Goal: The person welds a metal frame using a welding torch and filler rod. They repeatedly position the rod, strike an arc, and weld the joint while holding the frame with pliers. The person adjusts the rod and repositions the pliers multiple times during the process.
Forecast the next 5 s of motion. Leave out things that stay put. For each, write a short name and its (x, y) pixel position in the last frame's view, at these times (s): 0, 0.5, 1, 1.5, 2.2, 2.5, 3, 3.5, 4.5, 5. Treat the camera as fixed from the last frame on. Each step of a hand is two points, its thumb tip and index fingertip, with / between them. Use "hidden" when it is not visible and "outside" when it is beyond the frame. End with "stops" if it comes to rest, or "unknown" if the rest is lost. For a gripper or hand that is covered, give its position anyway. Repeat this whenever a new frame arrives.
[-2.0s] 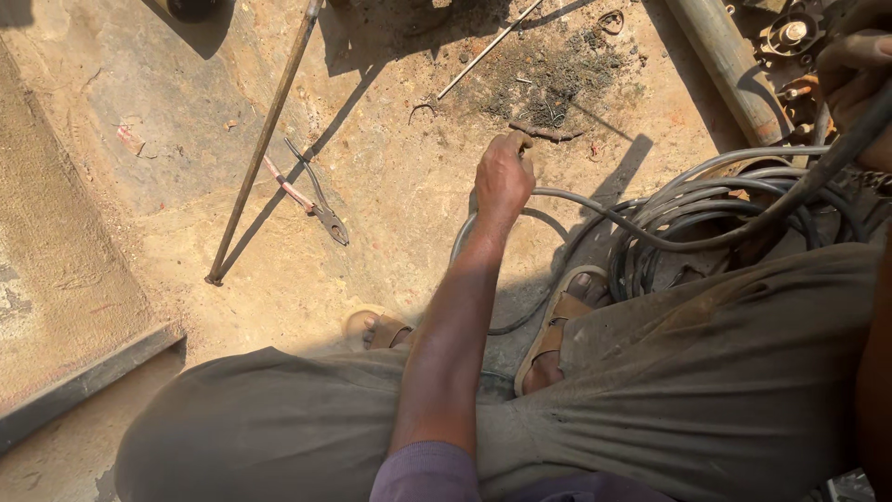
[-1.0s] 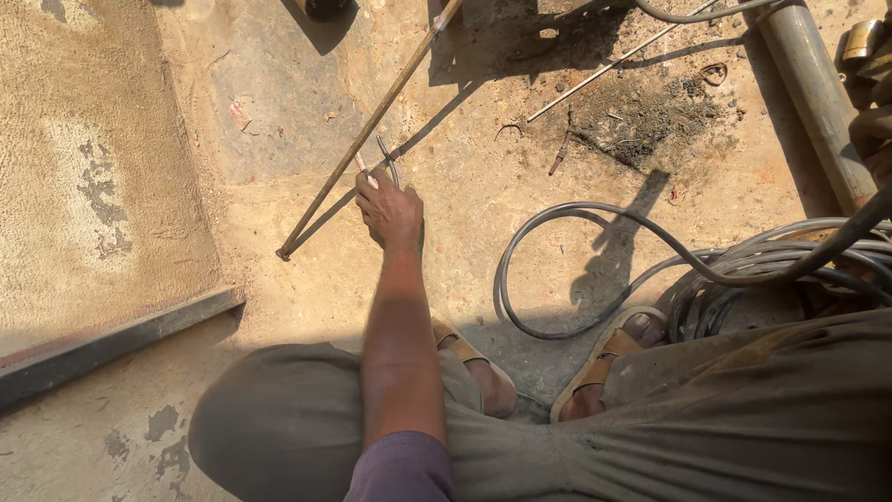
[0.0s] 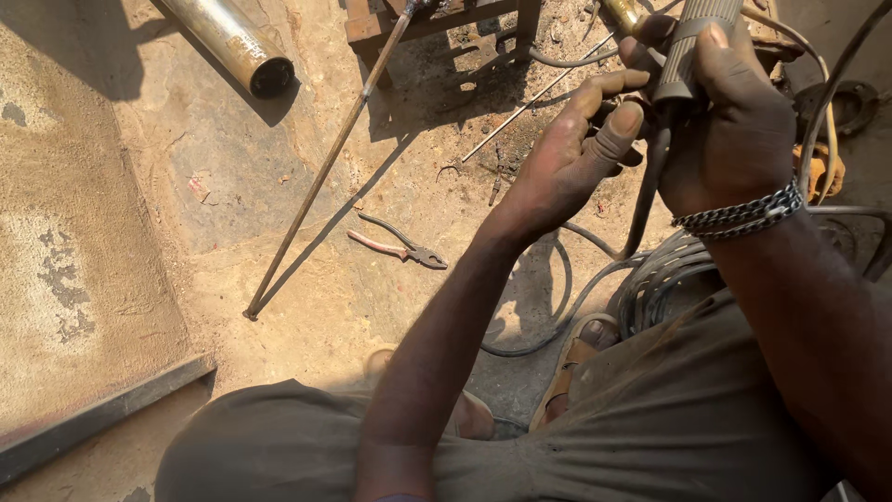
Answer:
pliers with pink handle: (406, 250) (406, 250) (406, 250) (402, 253) (406, 219) (440, 217) (467, 234) (472, 228) (476, 226) (499, 217)
welding electrode holder with rod and cable: (694, 49) (519, 123) (617, 84) (699, 52) hidden hidden hidden hidden hidden (715, 87)
short bent rusty metal piece: (495, 188) (495, 188) (495, 188) (495, 188) (495, 188) (495, 188) (495, 188) (495, 188) (461, 170) (465, 163)
left hand: (615, 128)/(628, 100) (559, 232)/(528, 163) (380, 260)/(376, 214) (369, 274)/(377, 248) (400, 246)/(407, 234) (421, 238)/(426, 220) (440, 261)/(446, 243) (451, 258)/(438, 242) (483, 258)/(464, 254) (503, 228)/(515, 225)
right hand: (720, 38)/(679, 13) (523, 194)/(507, 114) (718, 103)/(704, 98) (698, 63)/(678, 64) (776, 54)/(753, 59) (782, 78)/(764, 82) (774, 89)/(760, 95) (768, 87)/(758, 96) (746, 85)/(741, 95) (744, 74)/(719, 78)

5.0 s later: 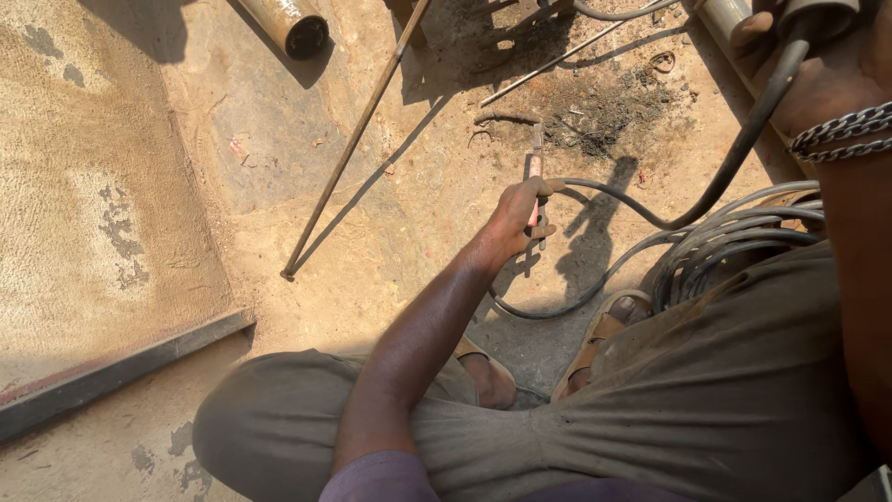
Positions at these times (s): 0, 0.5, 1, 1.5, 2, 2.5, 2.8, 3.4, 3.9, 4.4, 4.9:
pliers with pink handle: (535, 170) (459, 126) (474, 115) (491, 108) (497, 111) (495, 137) (487, 71) (487, 16) (492, 15) (478, 137) (481, 140)
welding electrode holder with rod and cable: (817, 14) (806, 17) (805, 10) outside outside outside outside outside outside outside (750, 8)
short bent rusty metal piece: (507, 117) (510, 116) (518, 113) (522, 102) (523, 96) (529, 85) outside outside outside (515, 119) (515, 119)
left hand: (546, 189)/(560, 187) (437, 160)/(431, 148) (448, 131)/(434, 126) (462, 135)/(459, 98) (478, 125)/(456, 119) (479, 179)/(477, 140) (461, 133)/(450, 97) (479, 82)/(449, 37) (479, 84)/(453, 46) (460, 163)/(451, 143) (470, 166)/(457, 146)
right hand: outside/(824, 1) outside outside outside outside outside outside (678, 1)/outside outside outside outside

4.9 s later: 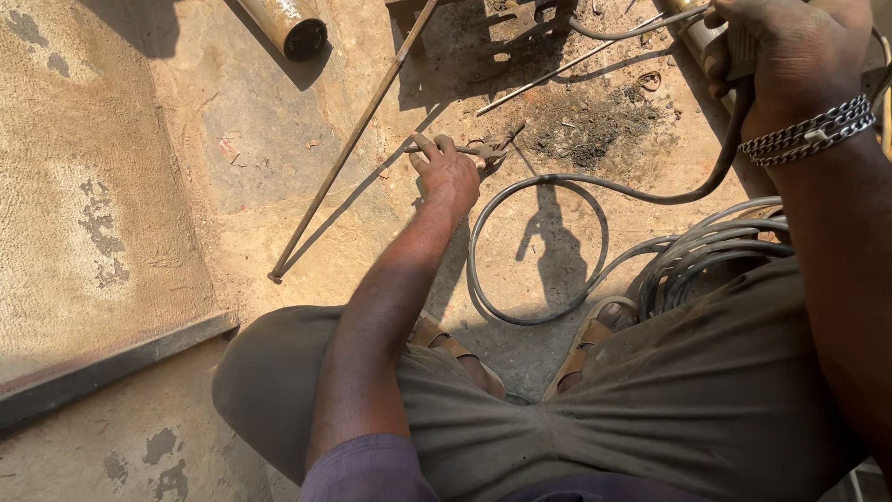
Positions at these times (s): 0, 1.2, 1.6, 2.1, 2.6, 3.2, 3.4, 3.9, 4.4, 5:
pliers with pink handle: (474, 153) (520, 97) (502, 11) (504, 2) (516, 2) (554, 8) (560, 11) (559, 6) stops
welding electrode holder with rod and cable: (739, 42) outside outside outside outside outside outside outside outside outside
short bent rusty metal piece: (511, 135) (559, 36) outside outside outside outside stops
left hand: (463, 178)/(451, 158) (488, 151)/(479, 105) (476, 62)/(458, 31) (475, 38)/(461, 27) (489, 41)/(482, 45) (570, 55)/(571, 62) (579, 57)/(579, 62) (576, 50)/(577, 59) stops
right hand: (737, 6)/(740, 5) outside outside outside (623, 6)/outside outside outside outside (601, 4)/outside (594, 5)/outside

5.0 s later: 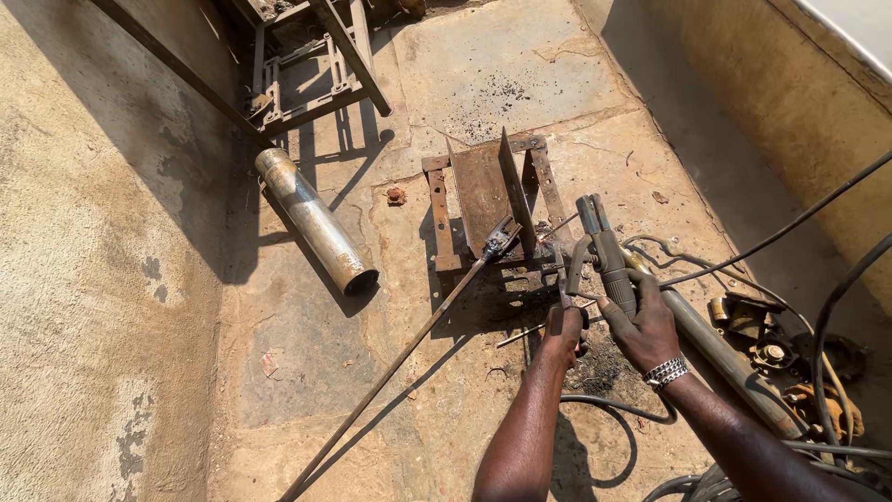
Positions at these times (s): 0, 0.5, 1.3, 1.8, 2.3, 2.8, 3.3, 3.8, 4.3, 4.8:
welding electrode holder with rod and cable: (609, 255) (608, 253) (606, 255) (602, 260) (602, 259) (605, 257) (617, 253) (679, 280) (689, 349) (708, 429)
right hand: (601, 301)/(628, 275) (601, 299)/(628, 271) (599, 300)/(626, 272) (596, 306)/(624, 277) (597, 307)/(623, 278) (598, 304)/(628, 274) (613, 298)/(630, 280) (682, 281)/(662, 287) (694, 343)/(667, 352) (704, 422)/(686, 437)

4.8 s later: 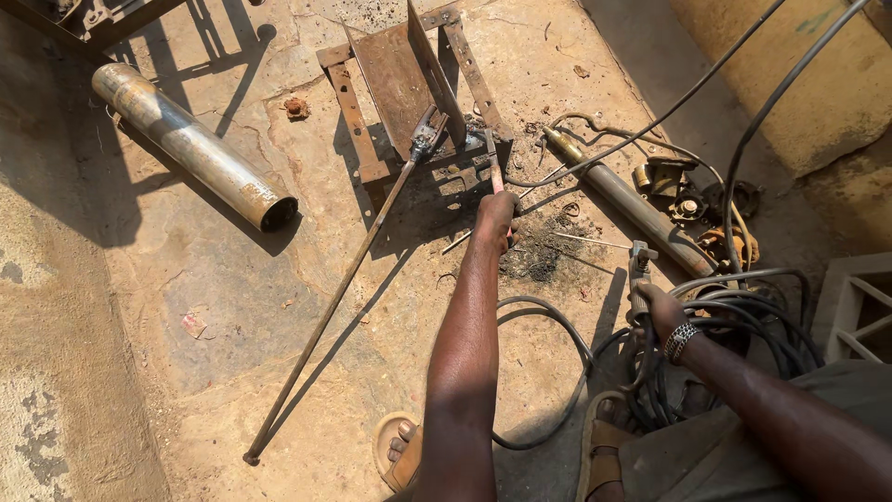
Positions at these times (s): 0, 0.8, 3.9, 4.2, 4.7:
pliers with pink handle: (496, 170) (491, 172) (473, 182) (476, 175) (482, 172)
welding electrode holder with rod and cable: (640, 278) (595, 252) stops
left hand: (516, 206)/(516, 208) (510, 206)/(508, 210) (489, 215)/(488, 202) (490, 210)/(489, 200) (498, 211)/(497, 202)
right hand: (637, 272)/(623, 289) (636, 227)/(662, 222) unknown

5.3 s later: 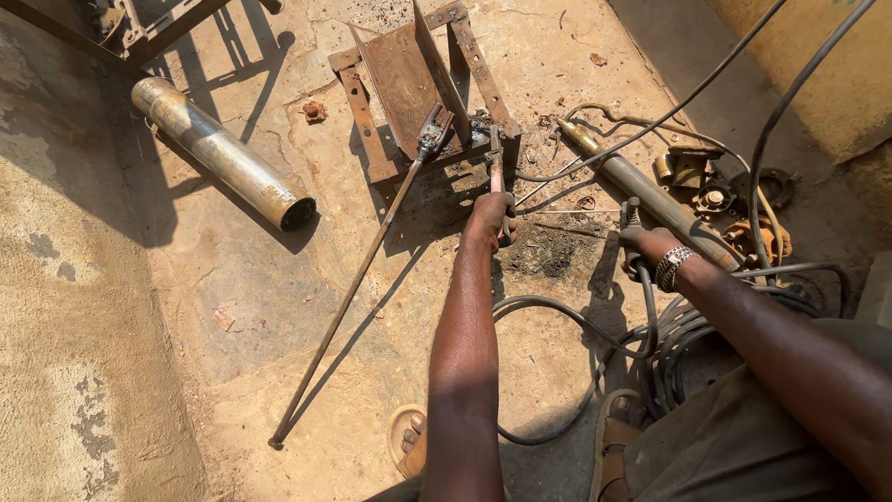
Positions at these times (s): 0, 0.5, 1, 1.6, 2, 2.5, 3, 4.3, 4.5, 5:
welding electrode holder with rod and cable: (631, 234) (674, 99) (550, 104) (533, 111) (530, 111) (530, 111) (527, 117) stops
left hand: (510, 203)/(512, 206) (509, 201)/(511, 203) (505, 200)/(505, 201) (495, 181)/(501, 194) (495, 174)/(498, 191) (496, 179)/(501, 192) (493, 159)/(495, 183) (499, 183)/(504, 189) (496, 173)/(507, 191) (497, 170)/(509, 195)
right hand: (609, 227)/(616, 243) (656, 168)/(688, 100) (563, 165)/(565, 96) (549, 166)/(545, 102) (548, 167)/(545, 103) (550, 167)/(547, 106) (548, 172)/(541, 111) (551, 171)/(543, 111) (553, 174)/(543, 109) (554, 178)/(541, 113)

